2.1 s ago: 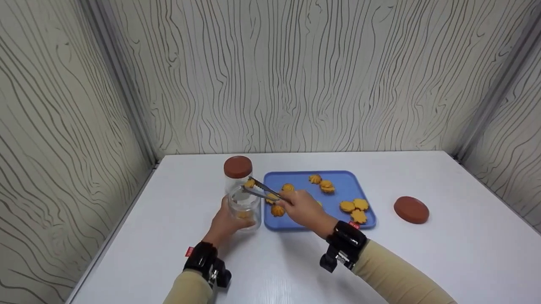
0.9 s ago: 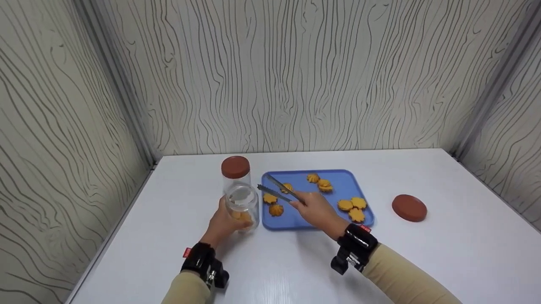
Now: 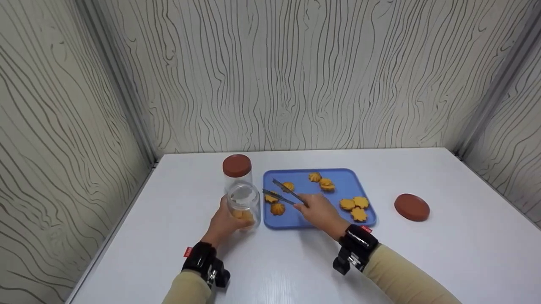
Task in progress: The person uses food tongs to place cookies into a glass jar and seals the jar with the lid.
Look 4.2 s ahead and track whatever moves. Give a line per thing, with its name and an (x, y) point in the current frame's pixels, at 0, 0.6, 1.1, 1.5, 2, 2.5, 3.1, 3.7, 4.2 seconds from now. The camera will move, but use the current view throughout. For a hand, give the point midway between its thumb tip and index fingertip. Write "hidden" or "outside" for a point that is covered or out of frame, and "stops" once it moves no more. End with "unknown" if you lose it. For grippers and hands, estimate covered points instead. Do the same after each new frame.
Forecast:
flower-shaped yellow cookie: (271, 198) (271, 198) (271, 198) (271, 198) (271, 198) (272, 196) (276, 192) (279, 184) (276, 178)

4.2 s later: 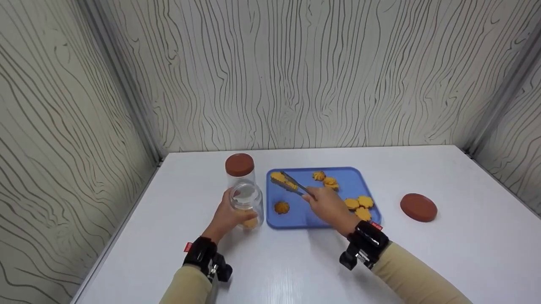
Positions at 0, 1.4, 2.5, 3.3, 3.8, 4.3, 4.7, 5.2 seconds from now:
metal food tongs: (293, 186) (280, 188) (263, 191) (285, 188) (295, 191) (297, 194) (298, 197) (298, 203)
flower-shaped yellow cookie: (278, 177) (262, 181) (246, 185) hidden hidden hidden hidden hidden
right hand: (309, 204) (299, 206) (282, 209) (303, 202) (312, 207) (313, 211) (314, 218) (315, 221)

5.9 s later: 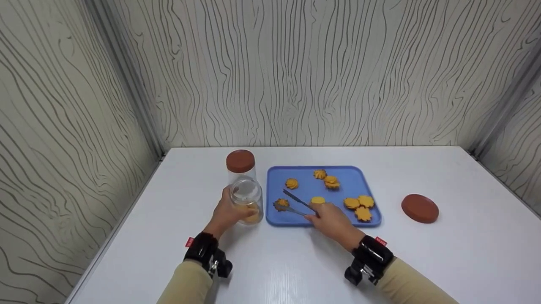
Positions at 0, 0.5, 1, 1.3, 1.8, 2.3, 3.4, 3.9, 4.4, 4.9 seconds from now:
metal food tongs: (297, 204) (297, 208) (296, 208) (297, 206) (301, 202) (306, 193) (300, 187) (288, 185) (280, 185) (273, 187)
orange swirl cookie: (281, 204) (281, 204) (282, 204) (282, 202) (287, 196) (291, 186) (284, 181) (272, 180) (264, 179) (257, 182)
right hand: (313, 221) (313, 225) (312, 227) (313, 224) (319, 222) (322, 210) (320, 204) (309, 202) (301, 203) (293, 205)

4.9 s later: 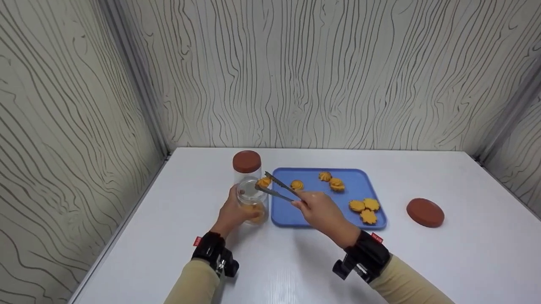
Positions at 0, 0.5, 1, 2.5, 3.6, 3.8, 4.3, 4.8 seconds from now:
metal food tongs: (280, 188) (271, 189) (276, 187) (306, 189) (321, 193) (324, 193) (331, 197) (334, 201)
right hand: (299, 206) (290, 206) (295, 205) (324, 207) (339, 211) (342, 212) (349, 217) (351, 220)

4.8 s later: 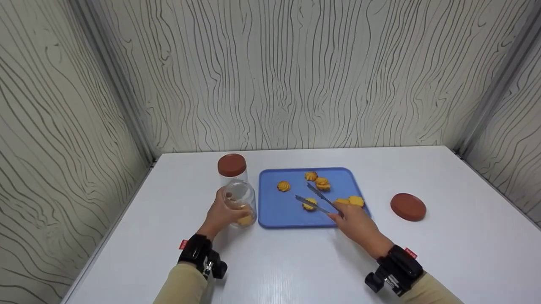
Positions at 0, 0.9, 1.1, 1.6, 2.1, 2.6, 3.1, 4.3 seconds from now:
metal food tongs: (320, 200) (323, 206) (324, 207) (324, 210) (324, 207) (324, 201) (319, 197) (300, 193)
round yellow cookie: (309, 204) (309, 204) (309, 204) (309, 204) (309, 200) (309, 193) (303, 189) (284, 184)
right hand: (336, 218) (340, 222) (341, 222) (340, 229) (341, 226) (342, 221) (337, 216) (317, 212)

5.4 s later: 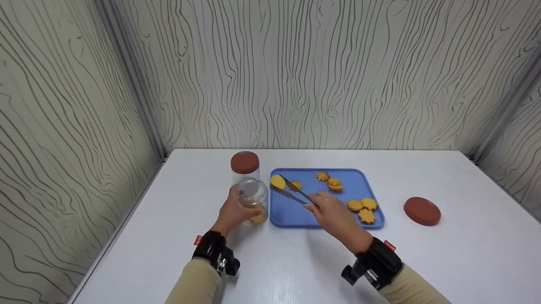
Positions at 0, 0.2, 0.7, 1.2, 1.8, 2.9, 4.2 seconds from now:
metal food tongs: (294, 191) (290, 191) (283, 191) (277, 192) (273, 189) (303, 191) (310, 195)
round yellow cookie: (278, 182) (274, 182) (267, 182) (262, 183) (256, 208) stops
right hand: (312, 210) (308, 210) (301, 211) (295, 210) (292, 208) (320, 211) (326, 216)

